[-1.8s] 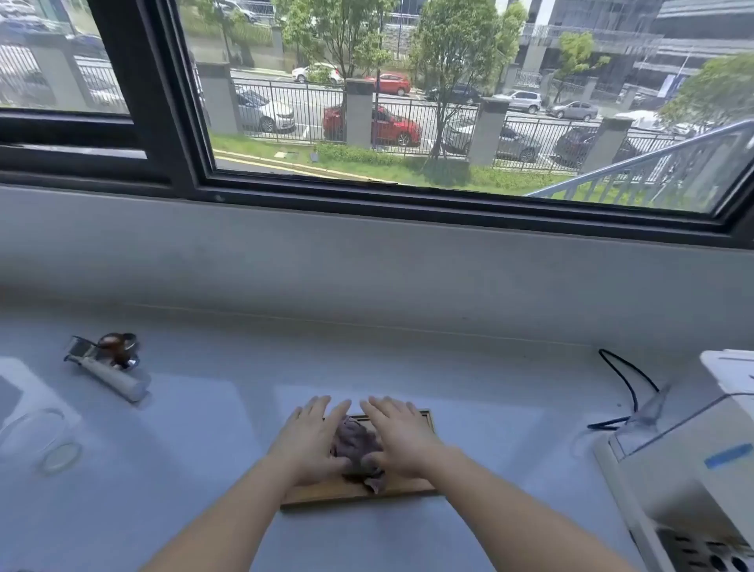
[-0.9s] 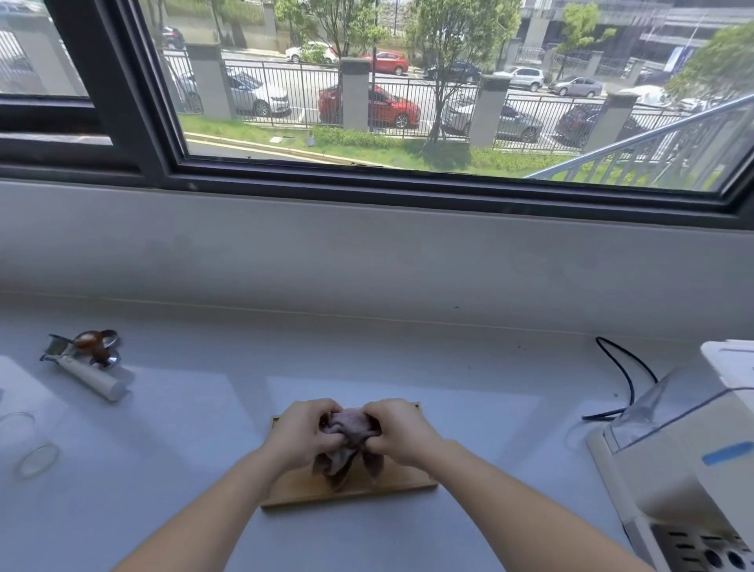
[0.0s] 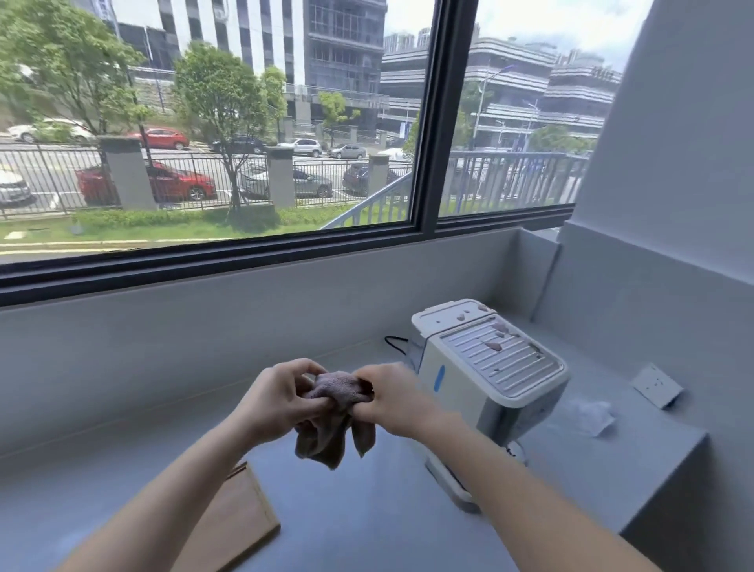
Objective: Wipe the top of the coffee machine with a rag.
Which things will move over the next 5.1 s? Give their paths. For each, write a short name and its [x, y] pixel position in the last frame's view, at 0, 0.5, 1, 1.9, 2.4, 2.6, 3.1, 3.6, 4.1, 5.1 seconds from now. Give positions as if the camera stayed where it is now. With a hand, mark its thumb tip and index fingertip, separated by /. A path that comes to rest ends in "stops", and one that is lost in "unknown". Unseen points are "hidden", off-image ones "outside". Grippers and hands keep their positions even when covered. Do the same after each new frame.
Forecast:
gray-brown rag: [335, 410] [495, 342] [526, 359] [552, 347] [546, 362] [533, 341] [518, 347] [516, 347] [491, 336] [490, 323]
left hand: [328, 404]/[329, 386] [487, 337]/[482, 318] [514, 374]/[502, 338] [517, 390]/[510, 380] [514, 391]/[511, 377] [515, 388]/[512, 376] [514, 390]/[512, 378] [515, 390]/[515, 378] [513, 390]/[513, 376] [529, 372]/[477, 338]
right hand: [357, 405]/[365, 398] [514, 341]/[499, 322] [531, 374]/[510, 324] [537, 348]/[540, 342] [534, 367]/[533, 360] [523, 340]/[519, 335] [511, 352]/[505, 348] [515, 351]/[502, 344] [485, 329]/[474, 323] [490, 318]/[482, 312]

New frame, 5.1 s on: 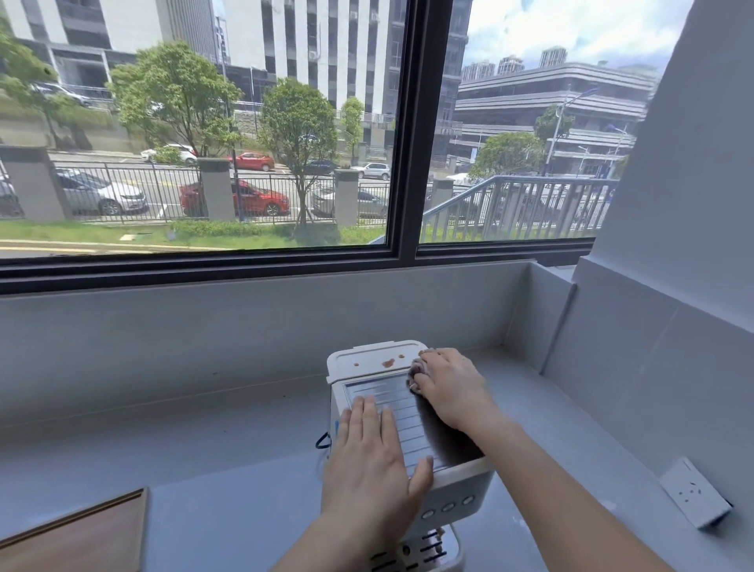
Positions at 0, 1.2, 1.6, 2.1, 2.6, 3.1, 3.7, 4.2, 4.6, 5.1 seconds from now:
gray-brown rag: [418, 375] [381, 394] [436, 427] [412, 350] [404, 346] [396, 362] [449, 394] [423, 401] [423, 383] [436, 355]
left hand: [427, 452]/[383, 393] [428, 456]/[355, 387] [431, 470]/[355, 390] [427, 437]/[373, 378] [426, 438]/[374, 379] [424, 440]/[373, 380] [450, 394]/[462, 356] [417, 406]/[410, 398] [413, 384]/[411, 378] [418, 347]/[413, 347]
right hand: [419, 369]/[418, 359] [377, 397]/[370, 375] [434, 430]/[421, 401] [413, 350]/[422, 351] [405, 347]/[407, 347] [397, 365]/[393, 356] [457, 419]/[457, 371] [435, 401]/[445, 367] [430, 402]/[435, 369] [430, 397]/[431, 363]

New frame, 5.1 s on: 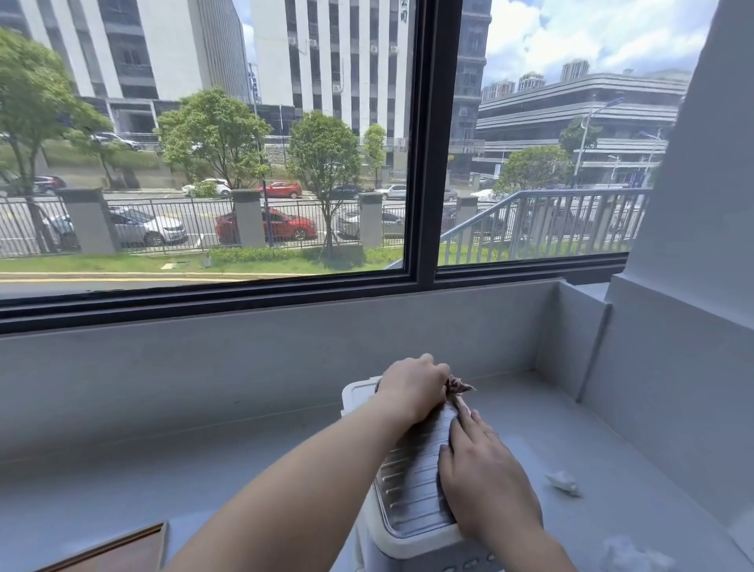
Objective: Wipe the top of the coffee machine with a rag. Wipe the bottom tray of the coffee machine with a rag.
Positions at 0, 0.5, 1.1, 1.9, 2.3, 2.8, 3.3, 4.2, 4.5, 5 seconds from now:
gray-brown rag: [455, 387] [379, 416] [390, 433] [410, 486] [411, 501] [543, 548] [465, 432] outside outside outside
left hand: [435, 379]/[431, 378] [362, 416]/[379, 404] [372, 439]/[388, 422] [396, 483]/[396, 480] [403, 551]/[406, 545] [524, 449]/[547, 464] [402, 474]/[400, 443] [348, 514]/[334, 473] [359, 564]/[340, 508] outside/[339, 563]
right hand: [448, 436]/[449, 396] [443, 439]/[452, 406] [443, 440]/[453, 408] [455, 437]/[451, 434] [486, 435]/[465, 420] [531, 467]/[503, 419] [444, 444]/[452, 402] outside/[457, 563] outside outside

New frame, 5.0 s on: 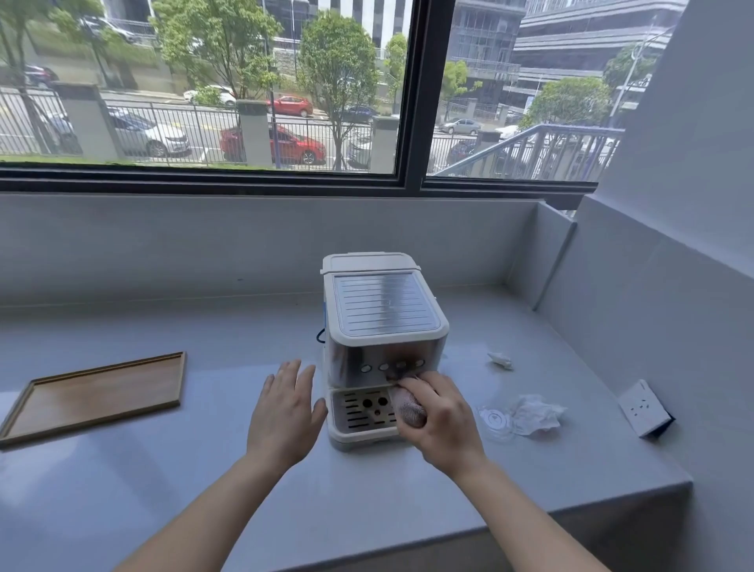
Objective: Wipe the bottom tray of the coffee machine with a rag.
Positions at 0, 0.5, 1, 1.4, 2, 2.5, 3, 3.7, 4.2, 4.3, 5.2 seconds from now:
gray-brown rag: [408, 406] [424, 435] [446, 427] [419, 422] [417, 418] [412, 396] [403, 407] [390, 408] [392, 386] [380, 399] [380, 397]
left hand: [319, 395]/[310, 364] [330, 444]/[318, 412] [357, 437]/[332, 410] stops
right hand: [404, 417]/[399, 386] [418, 445]/[413, 420] [438, 437]/[438, 413] [406, 433]/[411, 404] [406, 422]/[400, 407] [407, 396]/[404, 392] [401, 409]/[399, 400] [384, 412]/[387, 402] [387, 397]/[387, 378] [380, 420]/[373, 388] [384, 400]/[380, 389]

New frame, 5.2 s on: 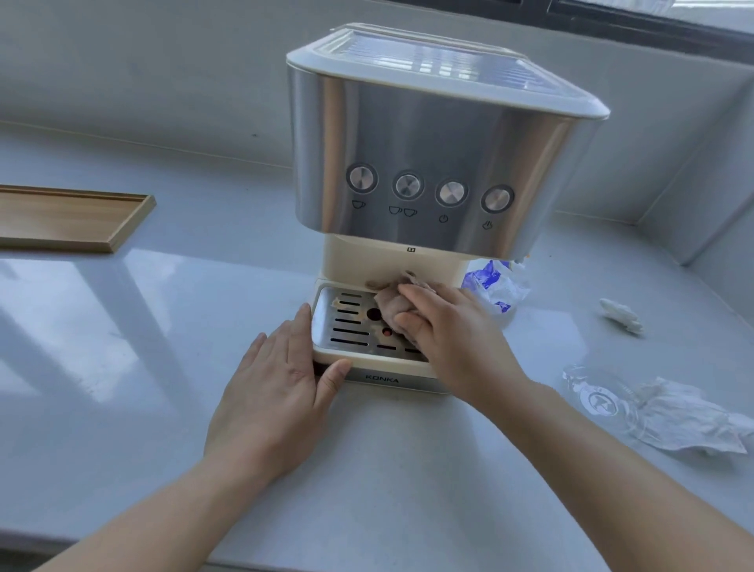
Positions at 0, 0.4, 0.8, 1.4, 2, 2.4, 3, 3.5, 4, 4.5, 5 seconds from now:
gray-brown rag: [398, 307] [404, 314] [430, 311] [384, 329] [390, 311] [390, 309] [358, 308] [351, 306] [397, 332] [326, 311] [319, 379]
left hand: [339, 355]/[301, 297] [338, 356]/[303, 299] [339, 356]/[302, 299] [339, 356]/[301, 297] [336, 354]/[299, 296] [335, 356]/[297, 298] [335, 356]/[297, 305] [335, 356]/[299, 304] [417, 335]/[399, 289] [319, 318]/[332, 298] [311, 408]/[316, 367]
right hand: [404, 311]/[403, 297] [430, 337]/[403, 310] [455, 329]/[436, 317] [379, 358]/[368, 331] [390, 333]/[381, 307] [390, 326]/[386, 299] [369, 331]/[354, 302] [369, 328]/[367, 268] [442, 337]/[425, 322] [447, 340]/[427, 325] [448, 343]/[429, 323]

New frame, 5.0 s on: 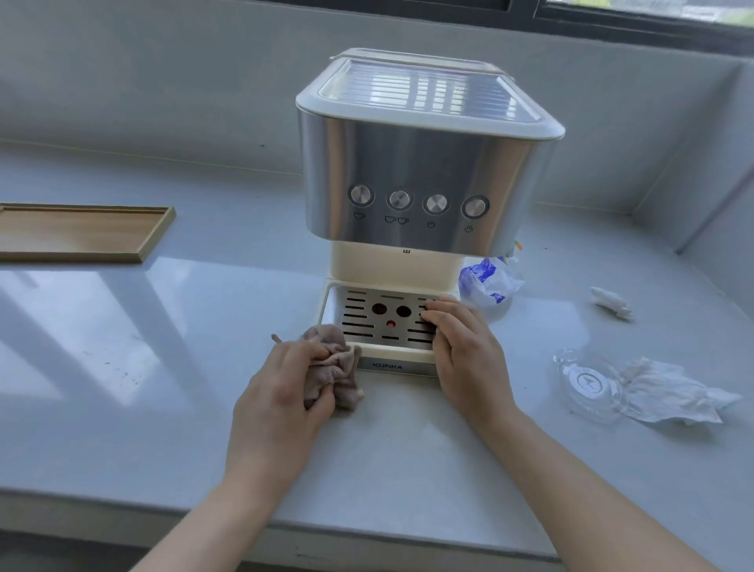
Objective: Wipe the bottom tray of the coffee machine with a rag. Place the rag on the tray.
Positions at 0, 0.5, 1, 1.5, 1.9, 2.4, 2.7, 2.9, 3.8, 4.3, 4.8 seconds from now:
gray-brown rag: [331, 367] [440, 402] [425, 406] [460, 404] [262, 423] [3, 316] [1, 308] [30, 331] [38, 346] stops
left hand: [325, 392]/[328, 356] [438, 418]/[432, 367] [297, 386]/[293, 370] [309, 400]/[306, 382] [274, 455]/[298, 373] outside/[39, 308] outside/[34, 304] [11, 359]/[62, 319] [61, 344]/[94, 277] [217, 359]/[235, 277] [457, 449]/[464, 359]
right hand: [445, 332]/[428, 315] [458, 355]/[444, 340] [429, 433]/[429, 403] [468, 453]/[473, 415] [271, 452]/[271, 402] [60, 342]/[41, 303] [55, 326]/[44, 299] [77, 348]/[62, 322] [93, 334]/[135, 281] [243, 366]/[277, 297] [529, 452]/[528, 376]

